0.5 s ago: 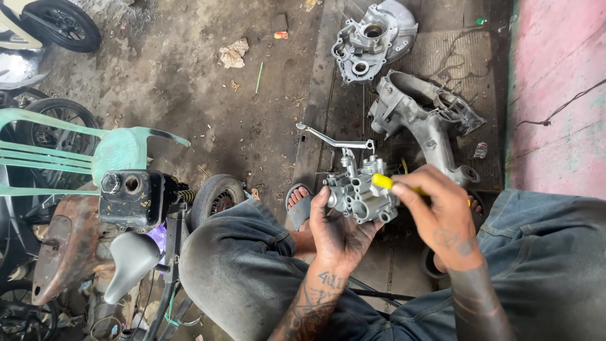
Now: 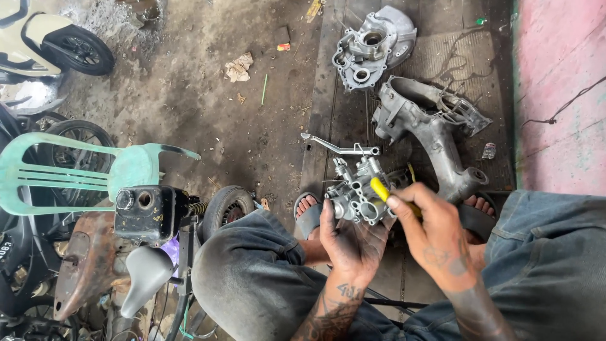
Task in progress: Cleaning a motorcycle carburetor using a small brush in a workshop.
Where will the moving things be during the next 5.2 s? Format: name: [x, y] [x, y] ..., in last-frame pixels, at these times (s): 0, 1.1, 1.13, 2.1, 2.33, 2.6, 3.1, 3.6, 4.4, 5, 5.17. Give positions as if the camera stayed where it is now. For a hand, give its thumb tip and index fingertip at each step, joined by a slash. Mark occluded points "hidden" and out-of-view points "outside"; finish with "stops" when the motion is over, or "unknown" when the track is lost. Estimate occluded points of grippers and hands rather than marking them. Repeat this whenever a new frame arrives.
silver metal carburetor: [358, 194] [363, 197] [364, 198] [339, 205] [340, 205] [342, 204] [346, 203] [351, 202] [343, 198] [349, 197] [355, 196]
small yellow-handled brush: [393, 198] [496, 173] [485, 176] [378, 218] [380, 218] [380, 212] [383, 210] [403, 208] [376, 202] [387, 200] [394, 197]
left hand: [328, 200]/[360, 180] [314, 200]/[366, 176] [316, 202]/[366, 176] [327, 231]/[328, 190] [328, 233]/[323, 188] [327, 231]/[323, 190] [331, 227]/[335, 187] [318, 212]/[345, 183] [318, 210]/[343, 178] [317, 205]/[347, 181] [312, 200]/[354, 181]
right hand: [394, 199]/[396, 202] [496, 176]/[512, 172] [484, 180]/[498, 174] [386, 231]/[380, 198] [392, 231]/[378, 203] [395, 229]/[380, 203] [401, 228]/[381, 204] [414, 221]/[405, 195] [384, 217]/[378, 193] [392, 207]/[388, 186] [399, 202]/[396, 187]

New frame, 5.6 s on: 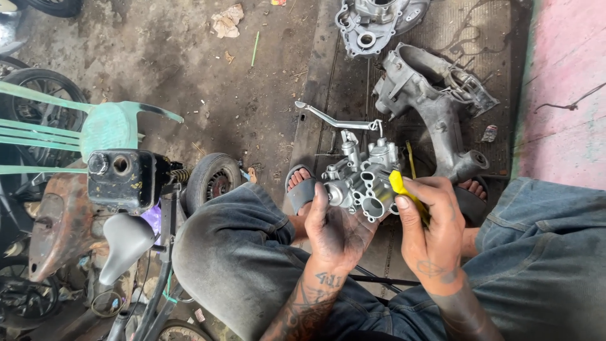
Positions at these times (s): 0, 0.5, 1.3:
silver metal carburetor: [361, 182] [363, 180] [363, 197]
small yellow-handled brush: [402, 190] [405, 191] [430, 235]
left hand: [317, 184]/[362, 165] [323, 189]/[358, 160] [371, 241]/[329, 161]
right hand: [403, 197]/[406, 182] [405, 199]/[403, 184] [415, 214]/[402, 182]

